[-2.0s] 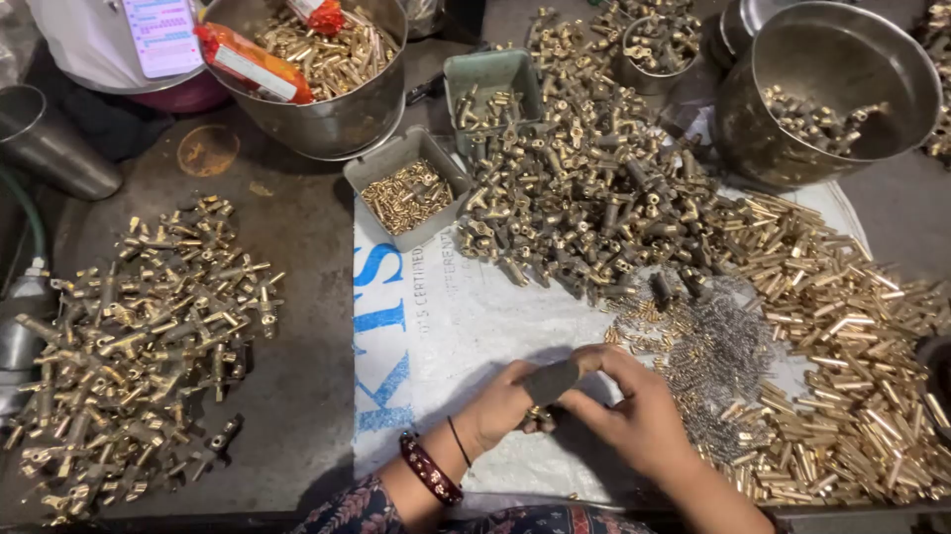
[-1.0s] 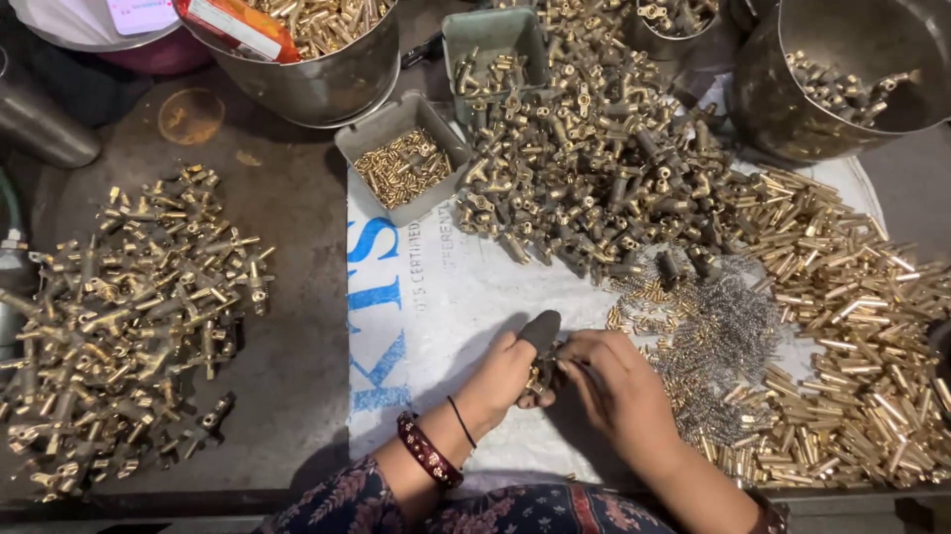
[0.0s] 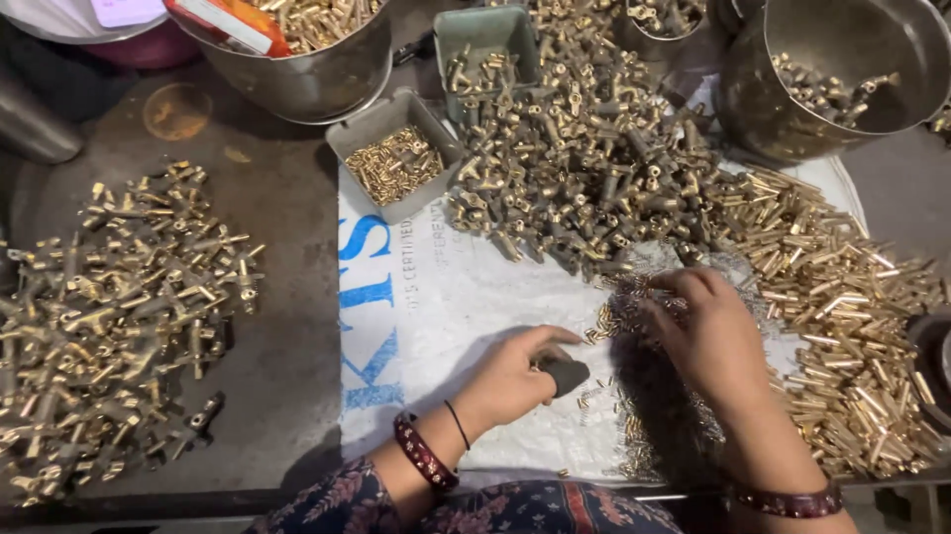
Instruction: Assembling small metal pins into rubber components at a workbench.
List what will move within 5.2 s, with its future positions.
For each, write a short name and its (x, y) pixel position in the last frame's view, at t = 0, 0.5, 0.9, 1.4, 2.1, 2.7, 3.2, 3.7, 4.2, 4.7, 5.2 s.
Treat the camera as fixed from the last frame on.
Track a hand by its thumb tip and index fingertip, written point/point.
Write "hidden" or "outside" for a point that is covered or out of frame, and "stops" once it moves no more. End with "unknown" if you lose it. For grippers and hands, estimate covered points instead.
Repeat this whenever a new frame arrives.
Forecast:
brass valve fitting: (544, 357) (546, 363) (561, 345) (558, 350) (551, 367) (549, 347) (552, 354) (549, 348) (550, 348) (553, 351) (572, 369)
left hand: (567, 377)/(584, 345) (578, 381)/(584, 359) (566, 369)/(581, 339) (557, 372)/(580, 348) (576, 387)/(576, 369) (571, 365)/(583, 354) (564, 377)/(575, 365) (568, 364)/(572, 365) (565, 366)/(568, 368) (571, 374)/(587, 358) (591, 395)/(590, 374)
right hand: (648, 305)/(663, 283) (641, 352)/(656, 324) (611, 381)/(616, 358) (602, 399)/(597, 363) (594, 393)/(576, 366) (796, 380)/(795, 361) (797, 357)/(818, 356) (806, 361)/(812, 346) (597, 364)/(590, 337) (609, 368)/(604, 338) (608, 358)/(602, 345)

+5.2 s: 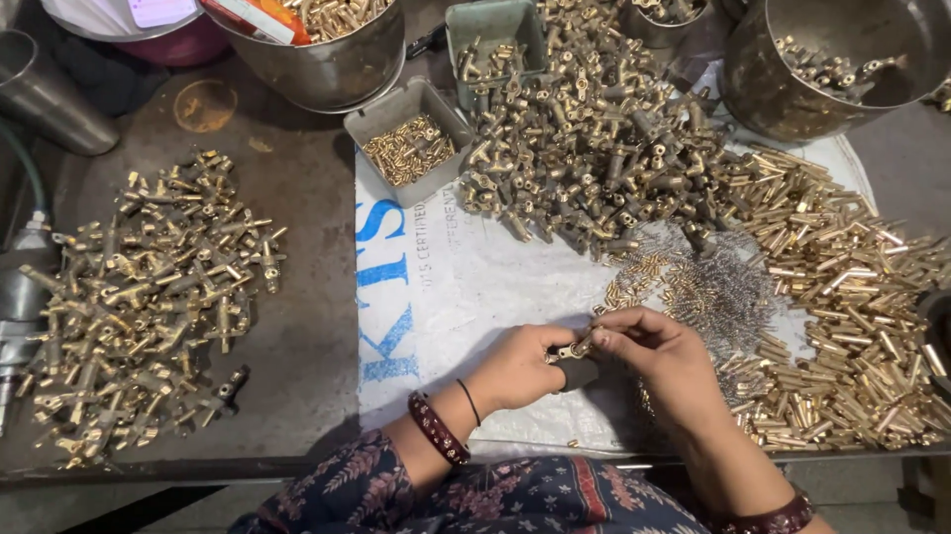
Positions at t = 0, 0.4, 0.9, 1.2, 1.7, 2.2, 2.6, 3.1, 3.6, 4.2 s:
brass valve fitting: hidden hidden (524, 378) (522, 372) (529, 379) (533, 386) (527, 381) (453, 334) hidden hidden
brass valve fitting: (572, 350) (562, 351) (549, 353) (542, 340) (549, 354) (557, 358) hidden hidden hidden hidden
left hand: (590, 374)/(590, 355) (580, 371)/(592, 360) (562, 323)/(574, 358) (546, 303)/(559, 344) (553, 309)/(564, 346) (564, 330)/(584, 359) (560, 325)/(579, 335) (450, 311)/(482, 270) (409, 293)/(420, 240) (588, 367)/(604, 345)
right hand: (606, 338)/(601, 326) (594, 342)/(589, 331) (626, 360)/(617, 344) (611, 370)/(609, 351) (575, 355)/(573, 337) (592, 332)/(596, 324) (609, 274)/(617, 260) (694, 319)/(695, 307) (669, 308)/(658, 295) (603, 347)/(607, 335)

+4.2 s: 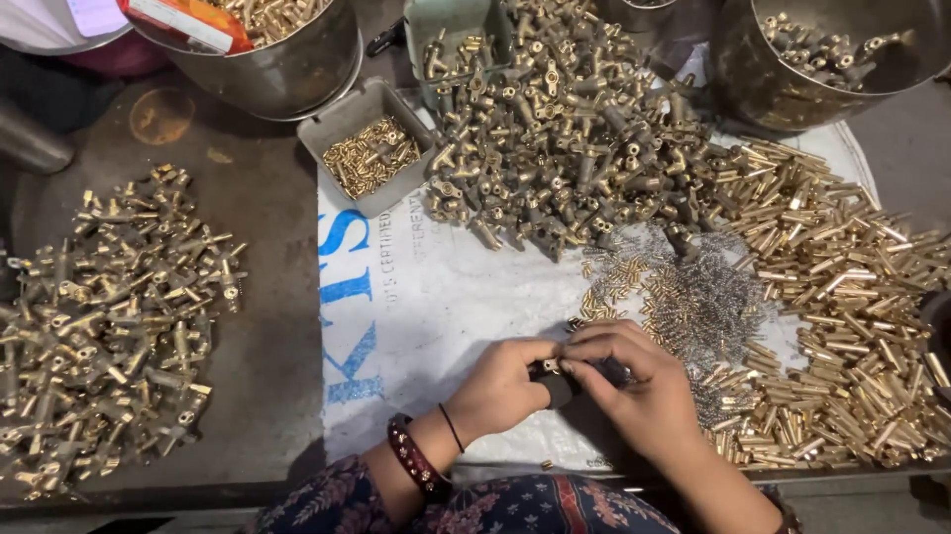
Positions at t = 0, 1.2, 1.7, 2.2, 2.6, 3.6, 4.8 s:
brass valve fitting: (548, 366) (561, 358) (546, 368) (527, 373) (530, 370) (523, 376) (522, 381)
left hand: (555, 389)/(572, 365) (549, 390)/(573, 375) (560, 389)/(572, 372) (536, 346)/(549, 373) (529, 338)/(546, 367) (525, 328)/(530, 355) (530, 335)/(537, 373)
right hand: (568, 370)/(572, 357) (586, 344)/(582, 331) (572, 356)/(573, 347) (651, 316)/(652, 304) (563, 342)/(559, 328) (539, 378)/(538, 360) (532, 383)/(535, 369)

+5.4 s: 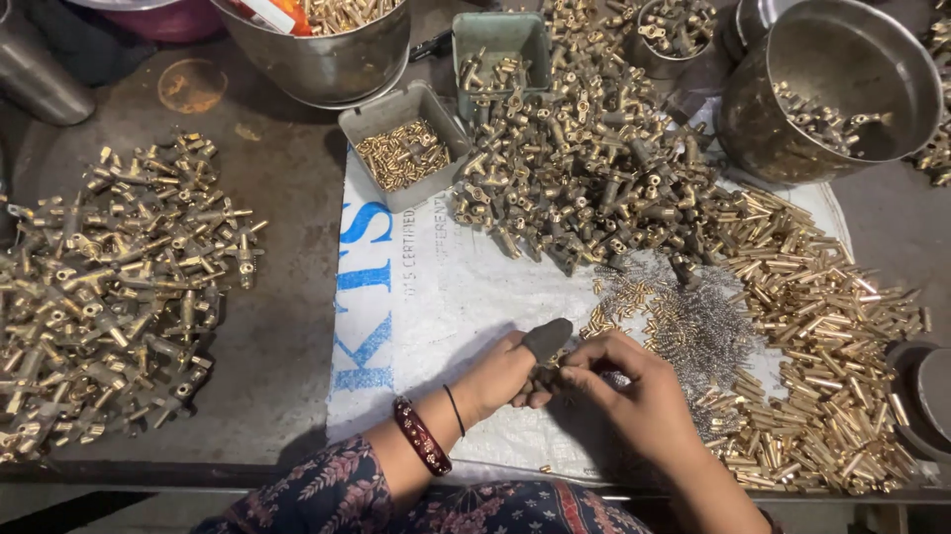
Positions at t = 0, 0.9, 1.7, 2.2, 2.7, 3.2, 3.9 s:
brass valve fitting: hidden hidden hidden hidden (576, 346) (571, 353) (564, 363)
left hand: (557, 328)/(561, 376) (554, 380)/(581, 386) (561, 381)/(584, 383) (561, 381)/(584, 381) (575, 377)/(586, 366) (570, 382)/(587, 379) (573, 386)/(587, 362)
right hand: (574, 377)/(578, 365) (693, 260)/(711, 226) (697, 259)/(706, 238) (710, 251)/(718, 244) (611, 328)/(614, 313) (573, 344)/(569, 312) (610, 378)/(589, 344)

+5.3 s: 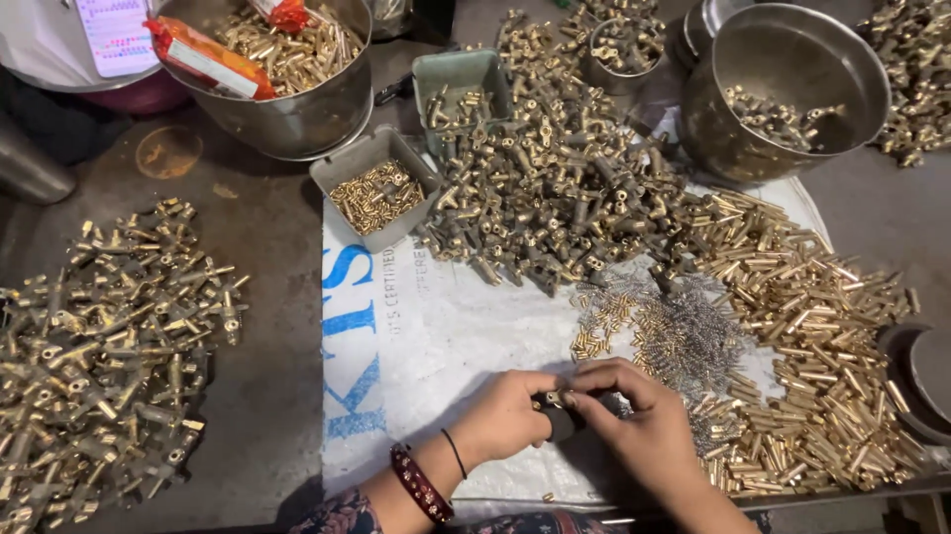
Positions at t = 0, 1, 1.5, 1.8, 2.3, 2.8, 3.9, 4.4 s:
brass valve fitting: (551, 399) (550, 398) (550, 392) (549, 398) (537, 406) (520, 389) (515, 396) (512, 418)
left hand: (557, 421)/(576, 405) (569, 419)/(578, 409) (552, 417)/(567, 402) (567, 418)/(566, 409) (556, 380)/(559, 405) (528, 348)/(543, 382) (524, 342)/(535, 362) (543, 379)/(555, 390)
right hand: (575, 402)/(575, 391) (759, 370)/(772, 350) (580, 380)/(574, 366) (576, 388)/(573, 375) (642, 355)/(645, 338) (586, 335)/(581, 321) (545, 383)/(553, 373) (666, 268)/(685, 254)

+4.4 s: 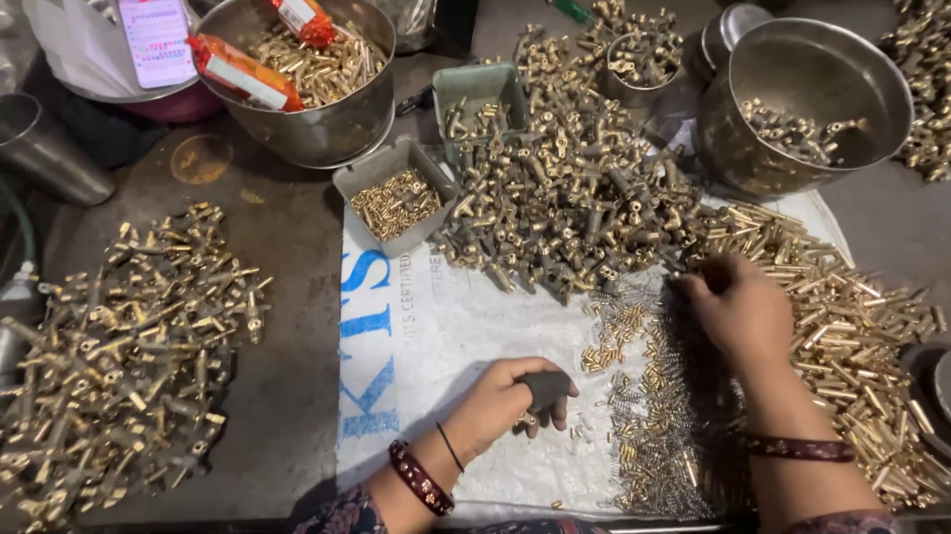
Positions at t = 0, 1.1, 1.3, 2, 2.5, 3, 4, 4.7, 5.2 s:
brass valve fitting: hidden hidden (525, 379) (553, 398) hidden hidden (654, 392) (590, 409) (554, 382)
left hand: (558, 383)/(570, 396) (544, 382)/(564, 358) (553, 380)/(555, 355) (557, 416)/(556, 393) (501, 385)/(523, 354) (208, 310)/(193, 308) (653, 417)/(658, 407) (594, 369)/(603, 409) (554, 345)/(569, 387)
right hand: (687, 279)/(707, 266) (619, 363)/(613, 345) (586, 376)/(586, 359) (573, 399)/(578, 386) (673, 373)/(675, 350) (821, 353)/(834, 335) (685, 384)/(664, 381) (666, 380)/(667, 357) (630, 355)/(634, 339)

